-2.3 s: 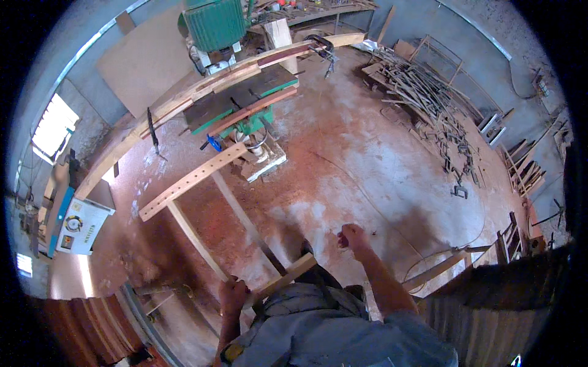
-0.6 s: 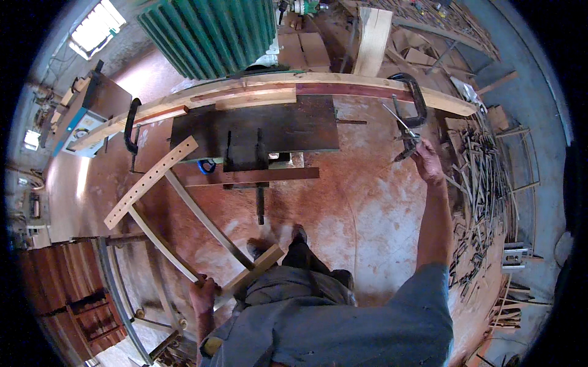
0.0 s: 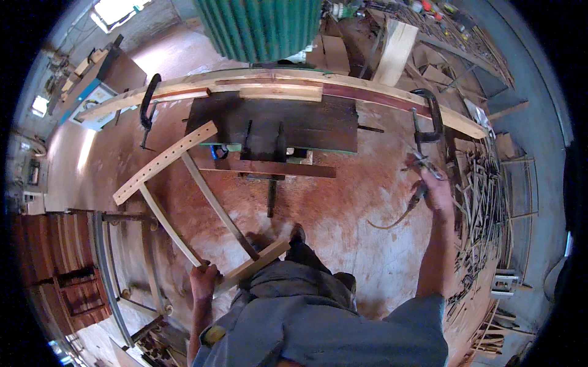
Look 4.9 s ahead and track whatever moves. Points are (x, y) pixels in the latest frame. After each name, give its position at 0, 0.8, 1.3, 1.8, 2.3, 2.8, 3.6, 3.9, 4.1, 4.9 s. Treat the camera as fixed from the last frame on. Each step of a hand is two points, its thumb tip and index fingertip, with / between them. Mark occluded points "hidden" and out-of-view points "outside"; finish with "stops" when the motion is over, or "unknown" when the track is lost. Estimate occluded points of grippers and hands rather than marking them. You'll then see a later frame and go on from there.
wooden chair-back frame with drilled rail: (217, 208) (215, 203) (257, 177) (280, 165) (277, 159) (280, 152) (285, 149) stops
metal air blow gun with hose: (425, 166) (440, 149) (426, 152) (423, 158) (421, 157) (421, 157) hidden hidden hidden hidden
left hand: (213, 269)/(210, 264) (204, 257)/(203, 254) (231, 240)/(231, 243) (247, 223)/(246, 223) (240, 212)/(240, 213) (235, 196)/(234, 198) (172, 198)/(176, 191) (143, 172)/(150, 174) (140, 155)/(148, 156) (165, 103)/(174, 106)
right hand: (423, 168)/(419, 160) (433, 152)/(433, 144) (425, 162)/(425, 152) (426, 165)/(427, 153) (434, 181)/(441, 169) (447, 196)/(458, 177) (198, 250)/(200, 228) (151, 222)/(157, 206) (151, 187)/(150, 192) (173, 146)/(157, 144)

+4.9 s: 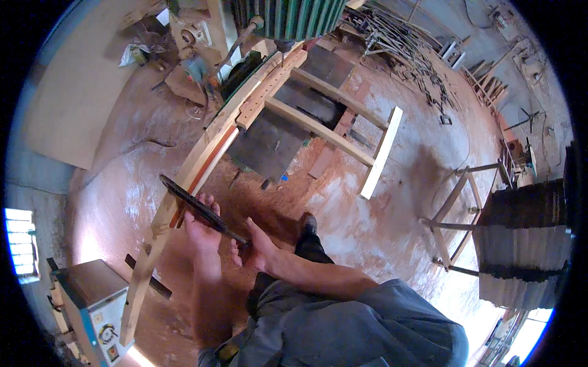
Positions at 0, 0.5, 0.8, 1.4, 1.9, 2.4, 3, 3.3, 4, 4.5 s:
black C-clamp: (198, 207) (198, 204) (198, 206) (195, 204) (192, 201) (192, 203) (194, 202) (191, 200) (186, 201) (178, 225)
left hand: (187, 206)/(197, 197) (185, 197)/(199, 191) (187, 193)/(199, 188) (188, 192)/(195, 186) (189, 193)/(195, 189) (187, 194)/(196, 186) (190, 193)/(197, 188) (189, 194)/(199, 188) (185, 199)/(199, 189) (187, 209)/(201, 195)
right hand: (248, 218)/(234, 238) (240, 223)/(234, 231) (239, 223)/(236, 231) (245, 248)/(242, 224) (249, 239)/(240, 235) (250, 240)/(244, 231) (233, 238)/(247, 228) (216, 226)/(223, 219) (219, 221)/(227, 215) (225, 254)/(222, 237)

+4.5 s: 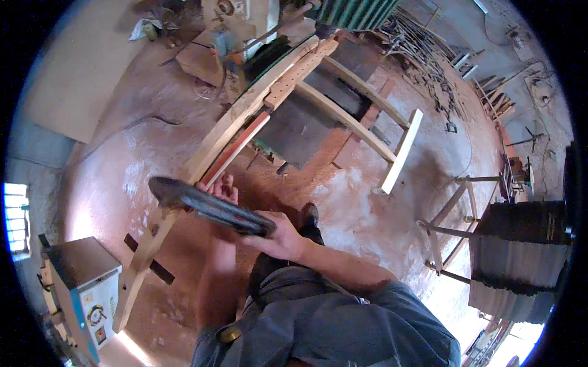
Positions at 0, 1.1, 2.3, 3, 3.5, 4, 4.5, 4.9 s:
wooden chair-back frame with drilled rail: (368, 91) (369, 91) (353, 109) stops
black C-clamp: (210, 206) (450, 120) (434, 111) (429, 111) (381, 89) (350, 85) (344, 82) (355, 77)
red and pale wood strip: (231, 153) (317, 113) (306, 127) stops
left hand: (196, 190)/(213, 176) (332, 119)/(306, 114) (314, 137)/(287, 120) (312, 139)/(283, 125) (310, 139)/(282, 121) (313, 138)/(285, 123) stops
right hand: (244, 241)/(240, 222) (426, 132)/(417, 129) (414, 134)/(407, 127) (413, 136)/(403, 129) (403, 107)/(402, 94) (378, 73)/(368, 67) (364, 56)/(353, 52) (403, 88)/(397, 82)

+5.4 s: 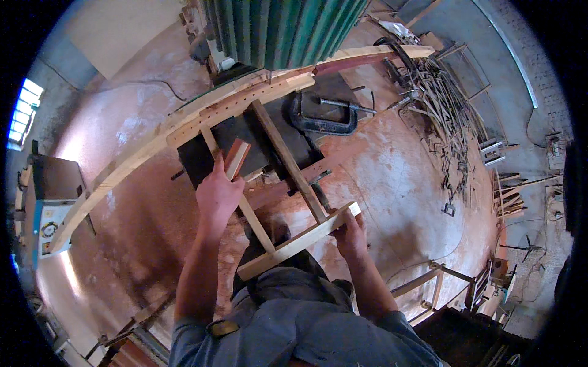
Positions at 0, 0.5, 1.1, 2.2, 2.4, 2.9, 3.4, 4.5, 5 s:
red and pale wood strip: (234, 162) (223, 169) (220, 169) stops
left hand: (237, 178)/(220, 154) (234, 178)/(206, 161) (233, 181)/(206, 165) (232, 181)/(209, 167) stops
right hand: (347, 211)/(341, 208) (345, 210)/(334, 209) (346, 209)/(329, 211) stops

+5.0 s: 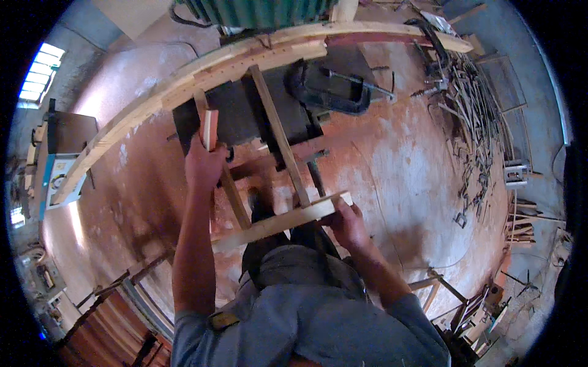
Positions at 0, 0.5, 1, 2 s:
right hand: (341, 199)/(326, 200) (328, 203)/(309, 207) (324, 207)/(308, 207) (323, 201)/(307, 206)

